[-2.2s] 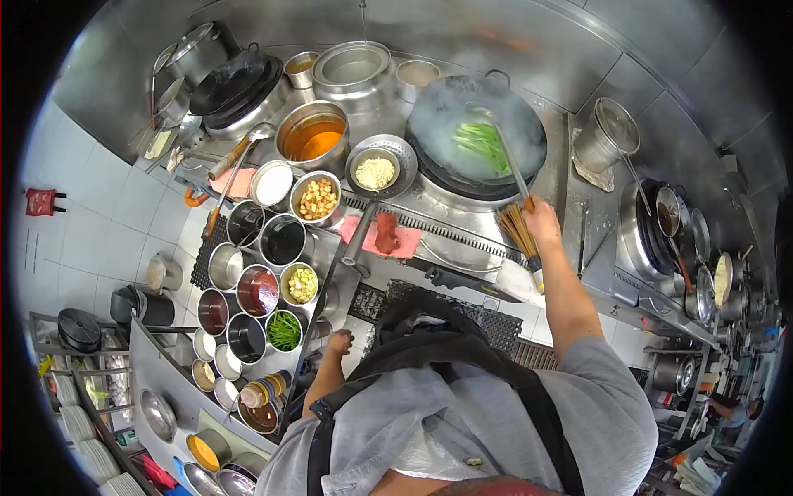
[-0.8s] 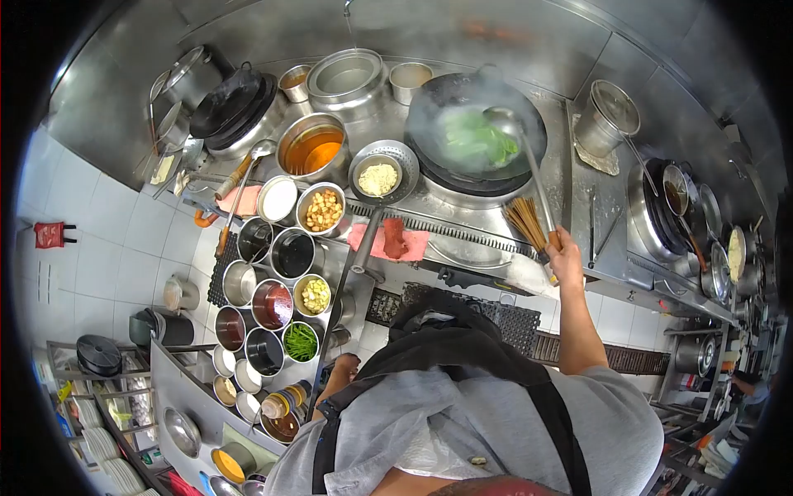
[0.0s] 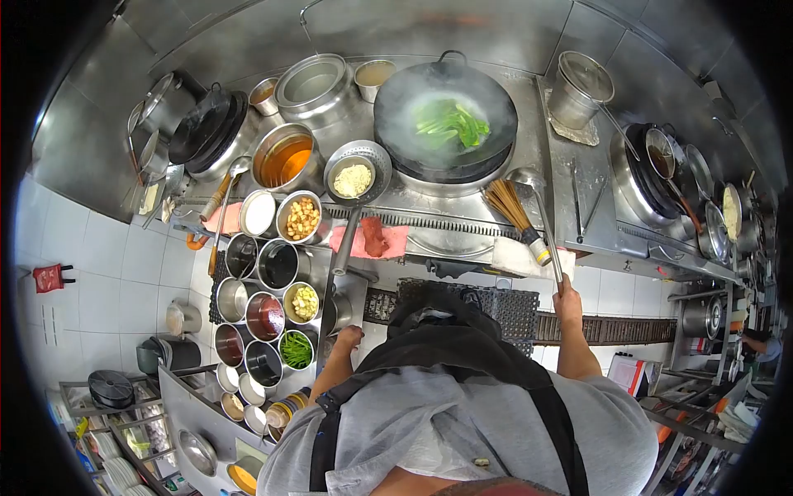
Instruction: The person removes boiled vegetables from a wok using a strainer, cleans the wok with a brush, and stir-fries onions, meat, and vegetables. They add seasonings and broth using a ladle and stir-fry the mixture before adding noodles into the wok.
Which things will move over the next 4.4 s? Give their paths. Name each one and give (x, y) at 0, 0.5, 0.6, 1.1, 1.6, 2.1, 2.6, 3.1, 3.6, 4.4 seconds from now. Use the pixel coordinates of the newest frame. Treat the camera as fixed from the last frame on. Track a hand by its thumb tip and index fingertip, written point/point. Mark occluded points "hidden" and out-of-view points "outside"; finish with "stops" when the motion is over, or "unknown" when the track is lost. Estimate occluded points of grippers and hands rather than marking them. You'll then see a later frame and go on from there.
long steel ladle with wooden grip: (543, 217) (556, 168) (543, 166) (470, 137) (496, 156) (514, 179) (482, 181) stops
leafy green vegetables: (454, 125) (454, 125) (454, 125) (431, 115) (429, 135) (415, 129) stops
left hand: (357, 341)/(361, 337) (362, 361)/(361, 359) (362, 359)/(361, 358) (357, 354)/(360, 348) (361, 390)/(362, 384) (361, 349)/(361, 345) (362, 362)/(366, 353) (358, 377)/(363, 372) (360, 358)/(364, 351) (358, 367)/(364, 361)
right hand: (560, 292)/(564, 275) (572, 264)/(578, 251) (576, 257)/(583, 240) (504, 189)/(507, 180) (507, 214)/(505, 211) (549, 262)/(556, 240) (519, 261)/(522, 238) (507, 272)/(510, 252) stops

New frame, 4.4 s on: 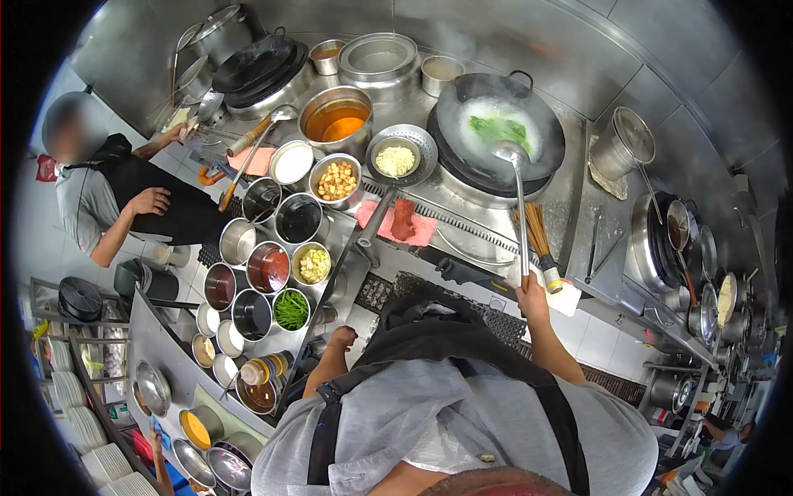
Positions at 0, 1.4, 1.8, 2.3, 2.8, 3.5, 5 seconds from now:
long steel ladle with wooden grip: (520, 203) (548, 195) (530, 195) (527, 145) (550, 170) (492, 172) (542, 176)
leafy green vegetables: (499, 130) (499, 130) (499, 130) (502, 102) (494, 120) stops
left hand: (344, 344)/(352, 340) (348, 351)/(354, 346) (364, 310)/(364, 310) (345, 350)/(349, 347) (354, 349)/(358, 344) (353, 347)/(354, 346) (360, 327)/(360, 328)
right hand: (519, 289)/(529, 273) (565, 290)/(573, 270) (551, 274)/(557, 254) (540, 200)/(545, 188) (559, 240)/(569, 224) (534, 214)/(517, 211) (554, 252)/(561, 230)

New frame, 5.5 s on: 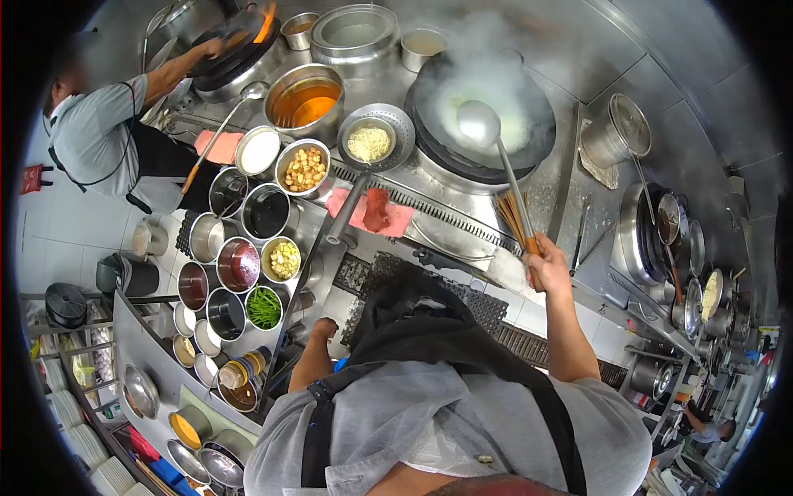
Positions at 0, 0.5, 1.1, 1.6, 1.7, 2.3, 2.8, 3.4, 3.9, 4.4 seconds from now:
long steel ladle with wooden grip: (508, 167) (506, 153) (422, 113) (440, 102) (460, 95) (578, 176) (610, 209) (631, 252) (627, 249) (562, 188)
small steel bowl of noodles: (368, 143) (368, 143) (368, 143) (368, 143) (368, 143) (371, 147) (404, 158) (556, 222) (582, 229) (580, 227)
left hand: (331, 333)/(334, 330) (362, 301)/(361, 298) (331, 220)/(337, 215) (318, 144)/(320, 143) (355, 152)/(352, 157) (353, 156)/(345, 157) (375, 167)/(370, 166) (535, 215)/(533, 210) (566, 232)/(562, 227) (457, 237)/(457, 231)
right hand: (527, 258)/(529, 232) (541, 207)/(527, 199) (490, 184)/(477, 179) (480, 205)/(484, 173) (488, 213)/(496, 182) (548, 283)/(567, 261) (593, 300)/(603, 281) (610, 335)/(623, 318) (615, 336)/(627, 317) (580, 225)/(577, 201)

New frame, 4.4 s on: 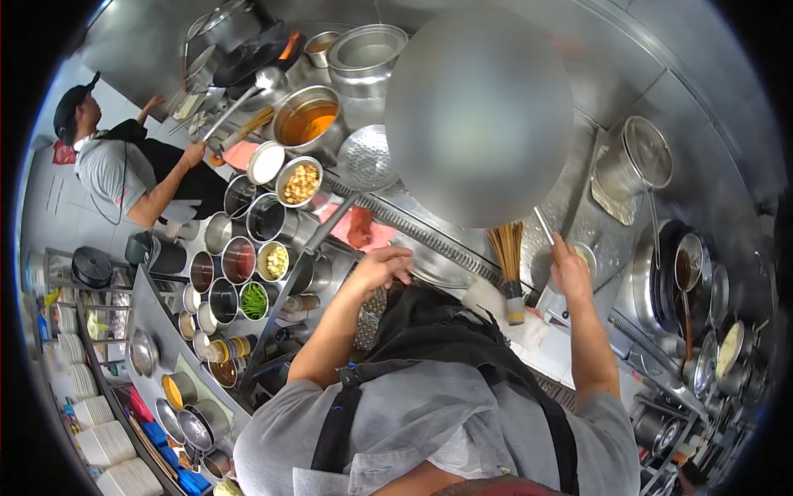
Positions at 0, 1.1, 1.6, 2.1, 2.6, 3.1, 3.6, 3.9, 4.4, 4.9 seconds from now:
long steel ladle with wooden grip: (541, 221) (467, 155) (470, 192) (503, 144) (480, 148) (514, 164) (484, 164) (494, 163) (489, 179) (494, 178)
perforated steel strainer with handle: (369, 159) (369, 159) (369, 159) (372, 160) (373, 159) (370, 150) (356, 115) (355, 137) (360, 148) (370, 163)
leafy green vegetables: hidden (442, 136) (426, 145) (444, 127) (460, 112) (459, 125) (458, 142) (440, 135) (414, 116) (384, 96)
left hand: (406, 263)/(412, 256) (314, 214)/(313, 207) (311, 224)/(310, 220) (323, 220)/(332, 228) (329, 224)/(337, 228) (333, 245)/(334, 235) (325, 230)/(322, 208) (315, 238)/(315, 223) (322, 235)/(321, 230) (323, 237)/(324, 237)
right hand: (559, 263)/(558, 236) (477, 268)/(493, 239) (488, 312)/(501, 280) (489, 227)/(506, 201) (483, 209)/(495, 185) (508, 259)/(523, 235) (480, 247)/(495, 225) (503, 265)/(514, 238) (502, 274)/(512, 245) (467, 276)/(489, 253)

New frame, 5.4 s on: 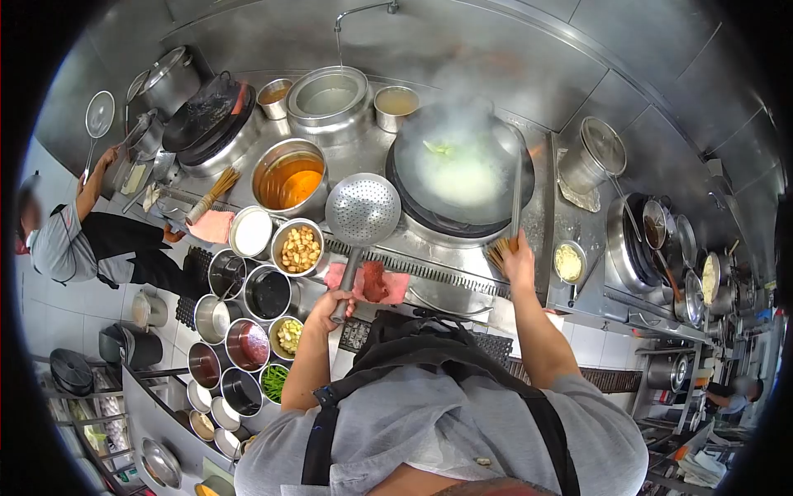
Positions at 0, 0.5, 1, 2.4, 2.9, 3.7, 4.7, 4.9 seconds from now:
long steel ladle with wooden grip: (517, 188) (493, 207) (541, 243) (563, 236) (542, 192) (555, 164) (317, 168) (315, 136)
large black wok: (463, 165) (463, 165) (463, 165) (456, 187) (452, 179) (460, 153) (461, 164) (461, 164)
dark red cloth: (374, 281) (373, 276) (384, 263) (426, 262) (418, 278) (451, 247) (394, 280) (393, 279)
leafy green vegetables: (440, 150) (440, 150) (440, 150) (435, 200) (375, 227) (355, 213) stops
left hand: (351, 294)/(352, 293) (381, 286)/(362, 263) (390, 261)/(385, 253) (428, 257)/(427, 248) (414, 272)/(420, 263) (450, 236)/(466, 235) (396, 285)/(378, 280) (396, 283)/(375, 276)
right hand: (510, 252)/(522, 229) (549, 278)/(542, 254) (583, 324)/(579, 298) (610, 338)/(611, 314) (629, 307)/(622, 276) (613, 291)/(614, 258) (392, 200)/(374, 176) (399, 179)/(380, 153)

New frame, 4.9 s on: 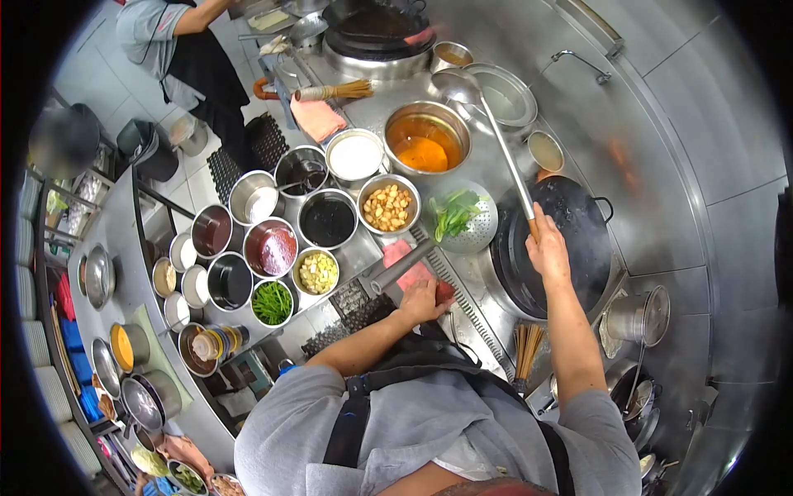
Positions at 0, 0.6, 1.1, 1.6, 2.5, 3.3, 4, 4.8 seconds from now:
long steel ladle with wooden grip: (499, 139) (524, 127) (606, 242) (593, 300) (605, 294) (600, 328) (560, 380) (576, 372)
perforated steel strainer with handle: (461, 217) (461, 214) (483, 244) (522, 132) (498, 96) (509, 95) (512, 103) (512, 103)
dark red cloth: (442, 294) (436, 300) (436, 300) (436, 300) (436, 300) (436, 300) (438, 294) (522, 287)
bamboo wok brush: (527, 352) (527, 352) (527, 352) (527, 352) (527, 352) (527, 352) (527, 352) (572, 336)
leafy green vegetables: (455, 213) (457, 210) (480, 238) (520, 128) (498, 92) (512, 89) (519, 101) (519, 101)
left hand: (449, 303)/(435, 283) (401, 279)/(403, 273) (423, 343)/(423, 325) (487, 166)/(487, 167) (466, 100)/(456, 99) (493, 110)/(487, 96) (449, 307)/(443, 276) (534, 283)/(531, 285)
right hand: (534, 235)/(538, 202) (536, 145)/(534, 147) (609, 283)/(604, 274) (575, 356)/(578, 347) (565, 361)/(579, 352) (548, 395)/(568, 385) (520, 426)/(534, 418) (565, 390)/(580, 379)

